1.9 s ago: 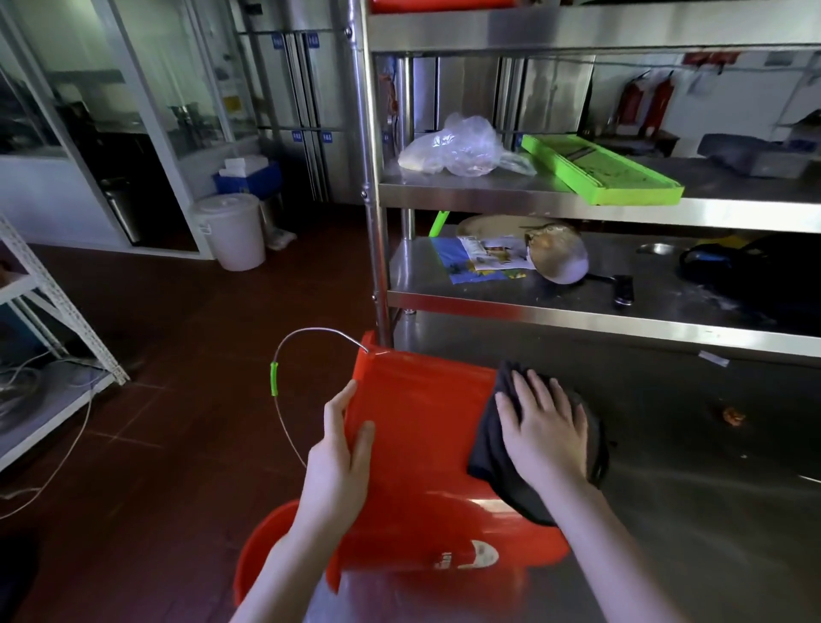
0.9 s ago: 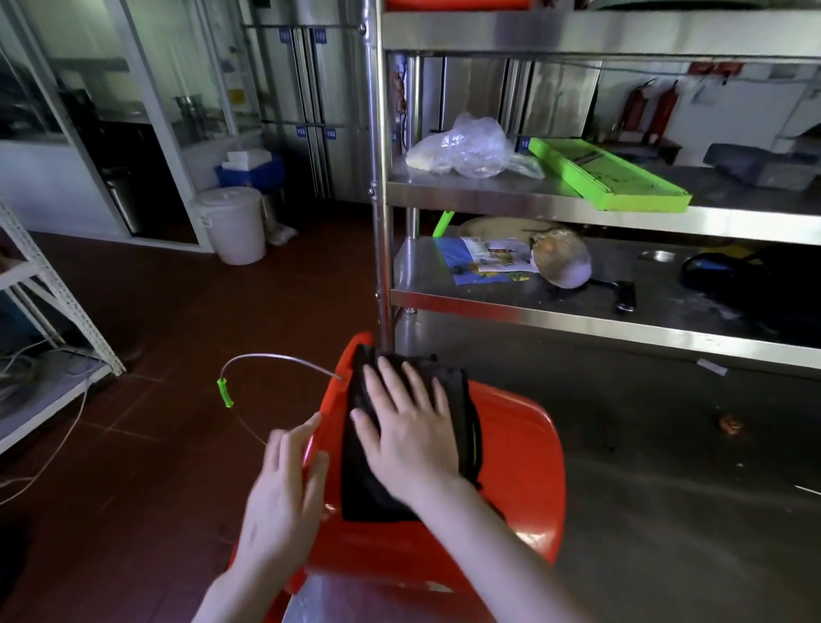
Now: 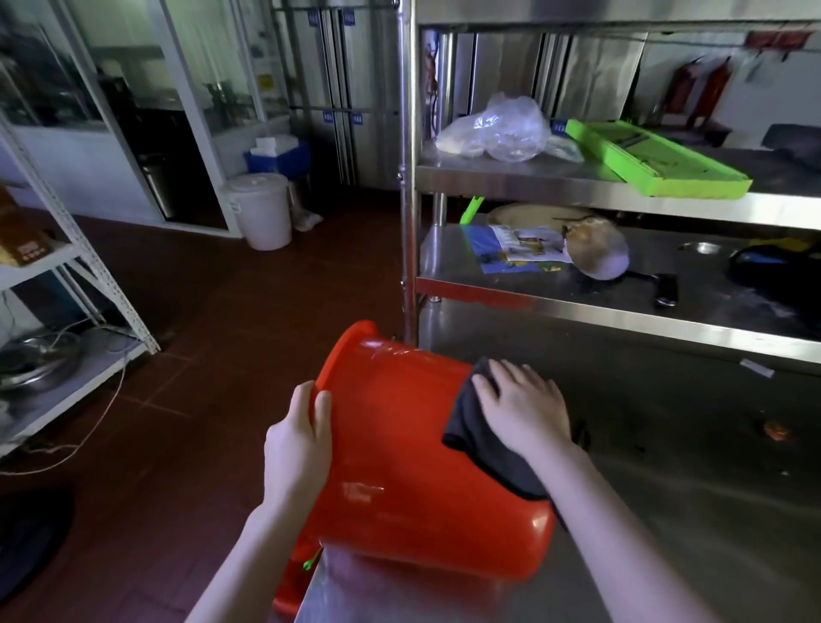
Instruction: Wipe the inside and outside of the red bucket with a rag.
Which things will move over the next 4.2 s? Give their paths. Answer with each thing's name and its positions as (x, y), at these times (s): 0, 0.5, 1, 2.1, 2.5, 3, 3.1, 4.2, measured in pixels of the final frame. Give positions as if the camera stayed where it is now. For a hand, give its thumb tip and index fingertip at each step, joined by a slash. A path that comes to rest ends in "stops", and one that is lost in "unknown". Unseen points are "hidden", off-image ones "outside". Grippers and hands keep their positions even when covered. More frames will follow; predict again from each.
red plastic bucket: (421, 456) (427, 480) (416, 499) (448, 482) (473, 461) (470, 470) (467, 467) (373, 417)
dark gray rag: (507, 430) (385, 452) (473, 438) (418, 453) (552, 449) (460, 436) (510, 434) (501, 504)
left hand: (322, 391)/(324, 384) (341, 341)/(343, 341) (316, 386)/(326, 372) (355, 361)/(356, 336) (380, 398)/(389, 365) (360, 433)/(371, 399) (364, 440)/(369, 401) (326, 402)/(310, 329)
right hand: (479, 374)/(490, 359) (338, 444)/(344, 390) (432, 384)/(437, 370) (366, 447)/(373, 392) (522, 407)/(532, 381) (410, 411)/(420, 370) (465, 390)/(476, 363) (494, 534)/(465, 502)

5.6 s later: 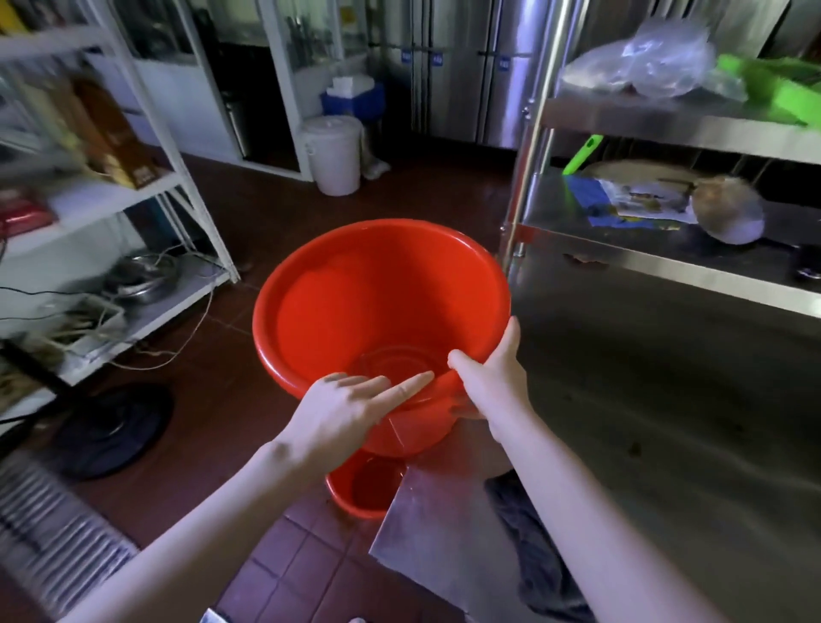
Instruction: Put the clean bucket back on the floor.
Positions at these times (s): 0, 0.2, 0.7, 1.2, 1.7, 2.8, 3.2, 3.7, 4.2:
red plastic bucket: (382, 328) (337, 330) (252, 381) (258, 369) (293, 363) (357, 377) (348, 374) stops
red plastic bucket: (367, 486) (367, 486) (367, 486) (367, 486) (367, 486) (367, 486) (380, 479) (371, 478) (348, 383)
left hand: (375, 403)/(426, 367) (324, 412)/(344, 374) (136, 422)/(121, 403) (167, 383)/(152, 374) (236, 361)/(225, 351) (317, 379)/(310, 377) (325, 434)/(326, 427) (320, 436)/(330, 427) (289, 364)/(293, 350)
right hand: (454, 346)/(512, 312) (400, 345)/(447, 312) (275, 385)/(305, 340) (283, 360)/(310, 335) (325, 351)/(349, 340) (376, 380)/(394, 375) (407, 436)/(425, 428) (418, 446)/(427, 435) (402, 357)/(412, 342)

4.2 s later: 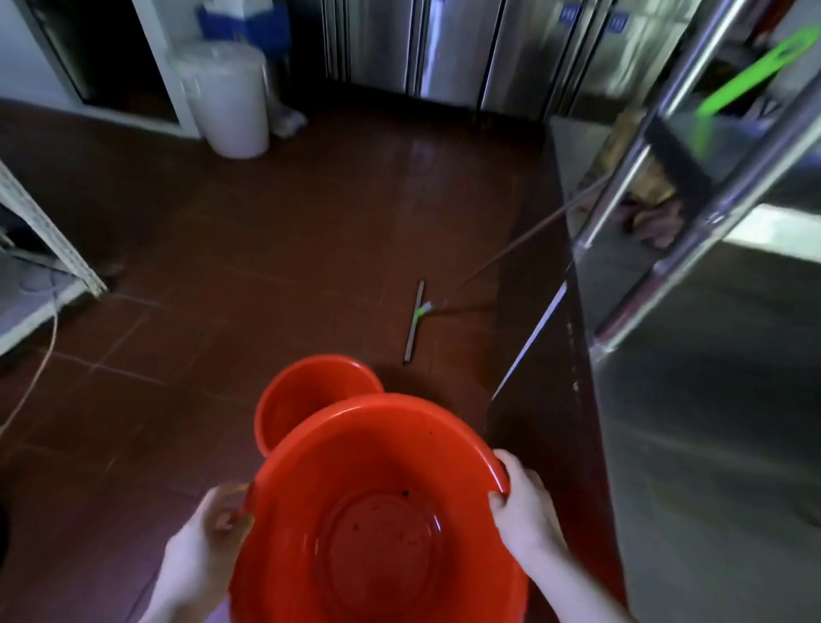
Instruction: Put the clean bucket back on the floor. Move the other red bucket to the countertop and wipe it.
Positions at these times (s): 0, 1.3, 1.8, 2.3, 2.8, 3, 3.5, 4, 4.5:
red plastic bucket: (381, 527) hidden hidden outside outside hidden hidden hidden hidden

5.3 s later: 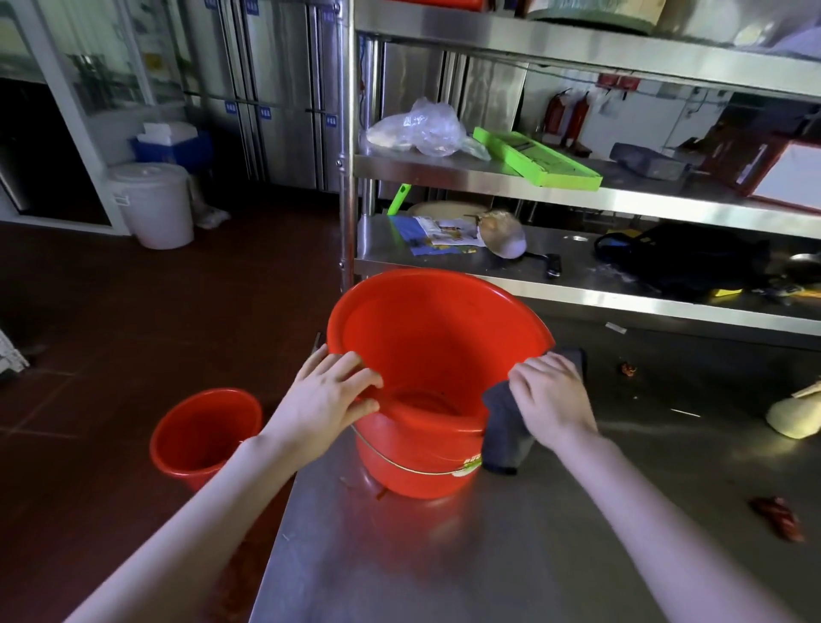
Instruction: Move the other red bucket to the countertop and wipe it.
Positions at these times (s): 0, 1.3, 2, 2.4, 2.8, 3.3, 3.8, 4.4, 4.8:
dark gray rag: (520, 414) (527, 402) (533, 403) (465, 432) (517, 399) (508, 413) (463, 437) (506, 416) (482, 425)
left hand: (379, 401)/(380, 382) (371, 400)/(377, 387) (366, 402)/(371, 375) (412, 432)/(397, 403) (379, 394)/(376, 376) (374, 399)/(360, 384) (396, 421)/(379, 421) (376, 416)/(371, 398) (374, 399)/(372, 377)
right hand: (519, 370)/(517, 389) (522, 361)/(522, 379) (526, 363)/(528, 380) (463, 392)/(468, 417) (515, 359)/(517, 381) (501, 374)/(504, 392) (460, 398)/(466, 422) (505, 372)/(508, 395) (478, 388)/(484, 409)

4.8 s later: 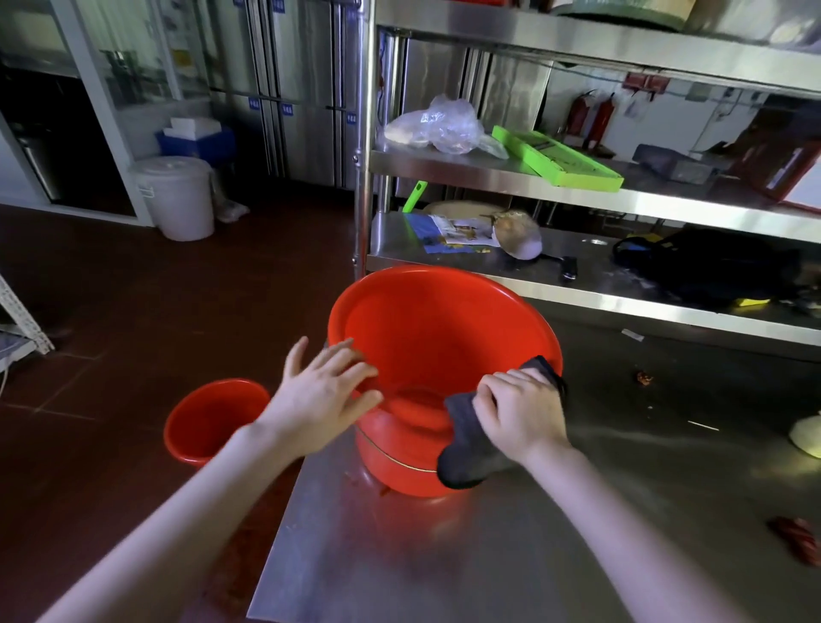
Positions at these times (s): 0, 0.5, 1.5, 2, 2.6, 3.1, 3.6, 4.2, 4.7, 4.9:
red plastic bucket: (440, 375) (446, 372) (442, 372) (434, 398) (419, 390) (416, 378) (403, 374) (405, 361) stops
dark gray rag: (488, 426) (467, 430) (460, 448) (439, 518) (436, 492) (414, 462) (404, 444) (370, 434) (378, 452) (375, 408)
left hand: (379, 394)/(379, 372) (406, 420)/(399, 405) (369, 372)/(352, 337) (323, 432)/(336, 384) (326, 438)/(321, 406) (335, 444)/(323, 416) (333, 443)/(312, 418) (323, 432)/(312, 416) stops
right hand: (486, 388)/(491, 410) (468, 394)/(470, 417) (449, 409)/(458, 436) (432, 517)/(450, 509) (413, 500)/(425, 473) (386, 438)/(413, 411) (377, 428)/(402, 401) (348, 420)/(361, 390) (350, 435)/(362, 409) (356, 388)/(369, 367)

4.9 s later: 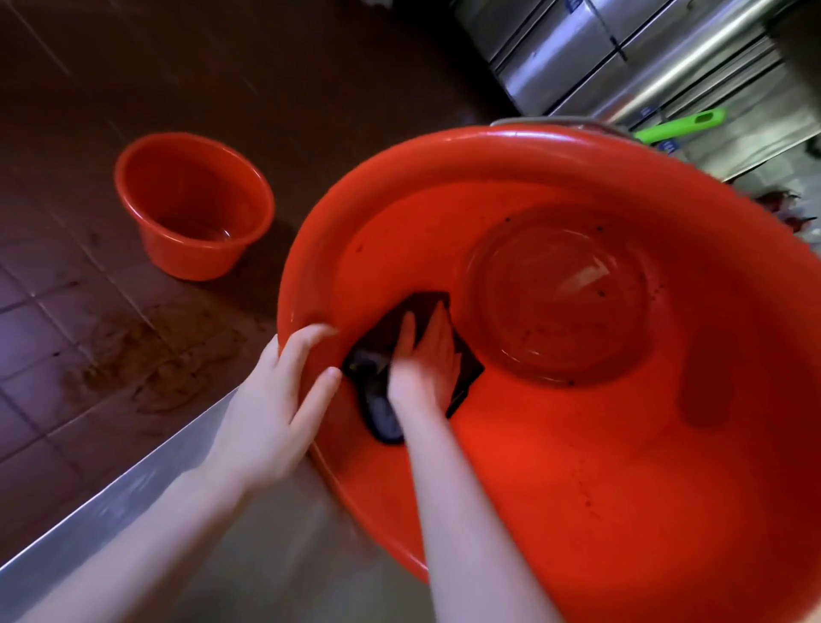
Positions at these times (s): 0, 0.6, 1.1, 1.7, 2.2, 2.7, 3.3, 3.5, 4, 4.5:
red plastic bucket: (558, 385) (549, 410) (603, 426) (578, 398) (593, 393) (586, 414) (572, 350) (565, 360) (613, 440) (609, 430)
dark gray rag: (410, 367) (389, 444) (467, 407) (427, 449) (479, 371) (457, 465) (467, 396) (417, 459) (501, 522) (507, 408)
left hand: (335, 371)/(335, 331) (326, 377)/(329, 336) (374, 285)/(427, 245) (365, 394)/(394, 348) (390, 365)/(391, 326) (356, 404)/(396, 339) (360, 415)/(377, 351) (352, 402)/(380, 355) (388, 377)/(441, 324) (392, 403)/(431, 348)
right hand: (409, 321)/(444, 305) (374, 392)/(414, 369) (454, 368)/(480, 348) (407, 394)/(442, 363) (475, 329)/(498, 324) (427, 410)/(462, 379) (443, 346)/(469, 329) (382, 414)/(410, 370) (456, 465)/(492, 432) (495, 360)/(519, 362)

